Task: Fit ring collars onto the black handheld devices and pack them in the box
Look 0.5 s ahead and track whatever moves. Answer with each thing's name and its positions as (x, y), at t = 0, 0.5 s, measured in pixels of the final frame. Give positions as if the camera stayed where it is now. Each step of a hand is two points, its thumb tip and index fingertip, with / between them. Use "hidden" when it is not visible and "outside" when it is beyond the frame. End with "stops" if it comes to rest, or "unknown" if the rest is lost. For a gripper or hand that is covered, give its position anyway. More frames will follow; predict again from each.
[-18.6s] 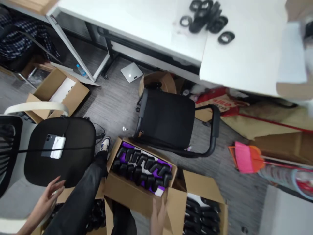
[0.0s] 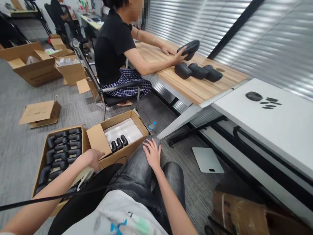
left hand: (93, 171)/(103, 156) (100, 173)/(105, 164)

